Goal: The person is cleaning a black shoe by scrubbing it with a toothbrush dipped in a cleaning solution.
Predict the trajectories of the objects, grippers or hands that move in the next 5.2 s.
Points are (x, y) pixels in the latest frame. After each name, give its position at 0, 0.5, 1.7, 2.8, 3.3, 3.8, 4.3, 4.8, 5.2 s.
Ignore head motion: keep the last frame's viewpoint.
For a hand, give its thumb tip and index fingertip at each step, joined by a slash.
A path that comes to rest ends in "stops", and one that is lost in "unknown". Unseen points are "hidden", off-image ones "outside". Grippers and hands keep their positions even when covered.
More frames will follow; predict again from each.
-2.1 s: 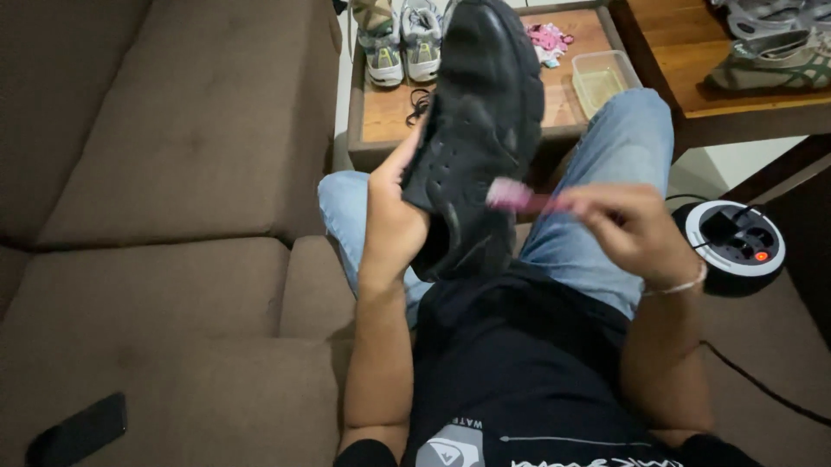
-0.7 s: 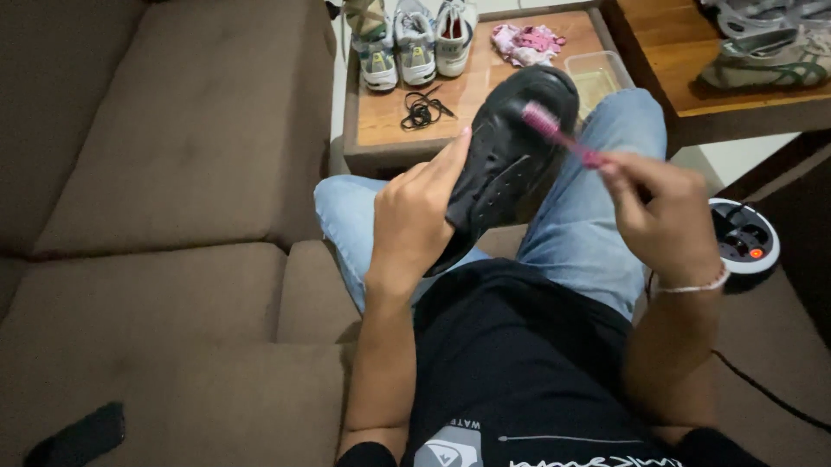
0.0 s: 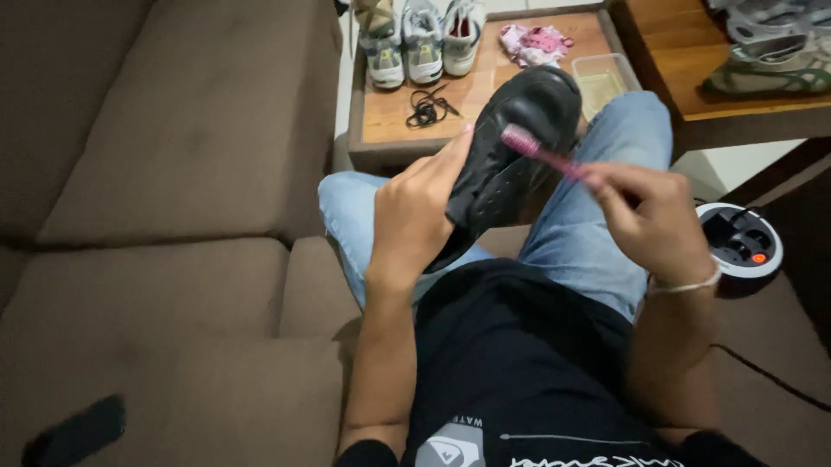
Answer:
black leather shoe: (506, 160) (508, 159) (484, 141) (476, 132) (471, 130) (495, 136) (495, 135) (500, 145) (500, 141)
pink toothbrush: (551, 158) (540, 197) (522, 203) (520, 191) (534, 179) (532, 184) (524, 192) (540, 169) (572, 115)
left hand: (441, 192)/(468, 128) (453, 185)/(465, 120) (468, 169)/(434, 105) (459, 155)/(426, 101) (452, 151)/(417, 98) (470, 165)/(440, 103) (461, 160)/(436, 102) (458, 175)/(449, 117) (458, 167)/(454, 119)
right hand: (587, 183)/(580, 172) (580, 201)/(562, 197) (552, 203)/(534, 200) (542, 189)/(548, 206) (562, 180)/(555, 180) (565, 188)/(558, 187) (558, 188)/(554, 196) (581, 182)/(574, 183) (605, 142)/(590, 149)

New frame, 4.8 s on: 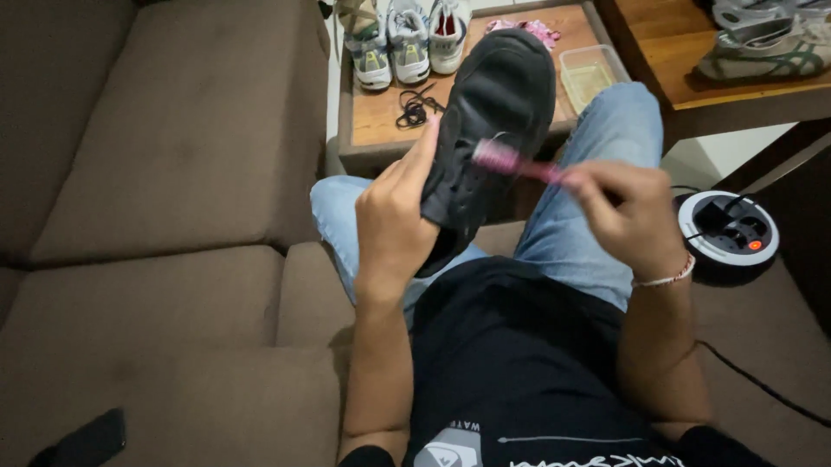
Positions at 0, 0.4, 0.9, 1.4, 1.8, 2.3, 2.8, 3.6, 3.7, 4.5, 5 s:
black leather shoe: (486, 145) (485, 141) (487, 142) (464, 142) (453, 136) (443, 138) (441, 135) (449, 138) (452, 146) (481, 161) (477, 160)
pink toothbrush: (528, 167) (557, 111) (528, 119) (541, 144) (500, 203) (503, 194) (502, 191) (514, 190) (503, 215) (541, 172) (561, 121)
left hand: (445, 177)/(433, 119) (445, 169)/(437, 121) (430, 161)/(445, 115) (424, 164)/(409, 109) (435, 159)/(410, 108) (424, 156)/(404, 114) (432, 155)/(412, 113) (428, 157)/(413, 114) (431, 161)/(414, 118) (435, 185)/(436, 122) (424, 190)/(430, 126)
right hand: (570, 179)/(563, 180) (592, 138)/(577, 145) (563, 144)/(556, 150) (567, 159)/(553, 172) (534, 200)/(524, 206) (533, 197)/(524, 196) (533, 193)/(524, 197) (544, 188)/(540, 200) (533, 207)/(530, 217) (580, 182)/(572, 188) (601, 146)/(588, 156)

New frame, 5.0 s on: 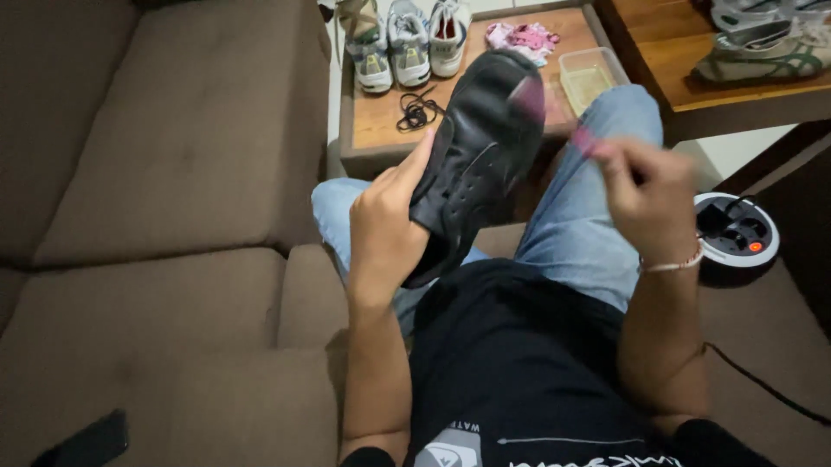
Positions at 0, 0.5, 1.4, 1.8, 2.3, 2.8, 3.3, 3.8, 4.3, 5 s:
black leather shoe: (476, 162) (479, 164) (488, 166) (483, 157) (463, 171) (446, 149) (444, 149) (450, 147) (455, 147) (473, 149)
pink toothbrush: (561, 123) (574, 107) (517, 223) (528, 204) (535, 177) (509, 202) (488, 245) (524, 179) (509, 216) (502, 249)
left hand: (425, 192)/(431, 129) (425, 196)/(433, 132) (453, 189)/(440, 130) (451, 182)/(435, 122) (439, 191)/(417, 128) (414, 180)/(389, 124) (413, 176)/(390, 119) (434, 171)/(402, 117) (438, 164)/(407, 114) (448, 169)/(420, 116)
right hand: (600, 147)/(587, 158) (602, 137)/(590, 145) (548, 213)/(538, 212) (558, 193)/(548, 201) (589, 192)/(559, 175) (557, 216)/(533, 195) (540, 245)/(508, 234) (572, 197)/(544, 177) (563, 221)/(534, 210) (557, 230)/(524, 228)

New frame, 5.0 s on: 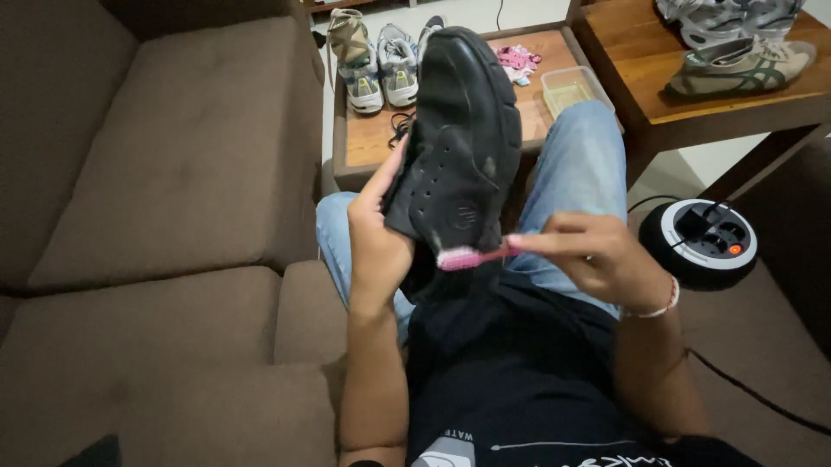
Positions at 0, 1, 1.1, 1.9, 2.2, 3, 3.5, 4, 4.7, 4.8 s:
black leather shoe: (456, 162) (459, 154) (458, 155) (440, 162) (434, 161) (450, 168) (468, 169) stops
pink toothbrush: (488, 256) (508, 191) (514, 176) (502, 188) (494, 209) (487, 227) (495, 222) (495, 225) (494, 221) (514, 159)
left hand: (434, 182)/(406, 133) (429, 183)/(407, 135) (424, 181)/(403, 131) (451, 185)/(435, 148) (434, 176)/(413, 140) (435, 179)/(410, 135) (443, 183)/(424, 135) (439, 178)/(418, 133) stops
right hand: (539, 236)/(508, 235) (558, 191)/(535, 185) (563, 176)/(543, 164) (549, 198)/(520, 183) (540, 211)/(510, 204) (532, 225)/(509, 216) (536, 220)/(515, 214) (535, 222)/(516, 216) (535, 222)/(511, 218) (560, 185)/(541, 195)

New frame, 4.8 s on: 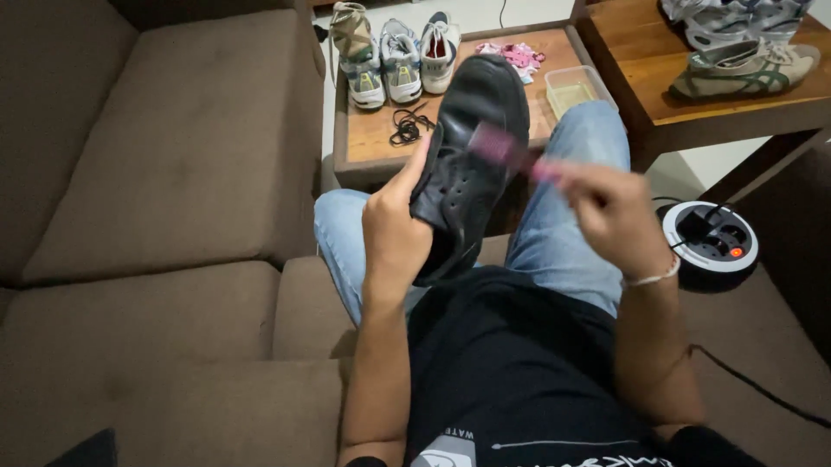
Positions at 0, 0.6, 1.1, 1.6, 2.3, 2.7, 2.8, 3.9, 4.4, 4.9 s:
pink toothbrush: (519, 157) (512, 153) (511, 143) (514, 130) (532, 117) (539, 121) (539, 132) (477, 201) (494, 207) (506, 213)
left hand: (440, 180)/(425, 132) (421, 185)/(428, 134) (417, 189)/(429, 135) (414, 191)/(430, 135) (403, 210)/(423, 138) (416, 189)/(413, 136) (412, 193)/(413, 135) (432, 184)/(410, 134) (418, 186)/(412, 133) (428, 189)/(421, 134)
right hand: (565, 184)/(546, 193) (550, 172)/(535, 155) (551, 165)/(538, 149) (552, 151)/(536, 145) (572, 144)/(562, 127) (574, 159)/(559, 147) (577, 163)/(564, 149) (515, 207)/(500, 204) (549, 215)/(525, 214) (550, 217)/(532, 206)

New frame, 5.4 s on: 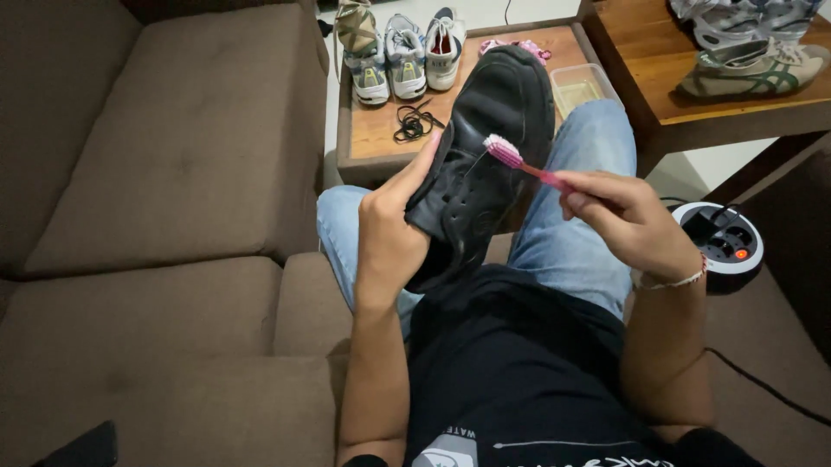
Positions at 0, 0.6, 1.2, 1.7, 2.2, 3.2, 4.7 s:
pink toothbrush: (532, 170) (562, 141) (567, 142) (563, 139) (542, 157) (529, 166) (519, 189)
left hand: (437, 187)/(436, 131) (434, 191)/(434, 133) (443, 194)/(442, 137) (436, 188)/(432, 132) (438, 183)/(417, 126) stops
right hand: (573, 200)/(550, 178) (592, 174)/(576, 166) (599, 179)/(584, 152) (594, 177)/(583, 154) (574, 190)/(560, 169) (569, 194)/(552, 176) (552, 205)/(531, 186)

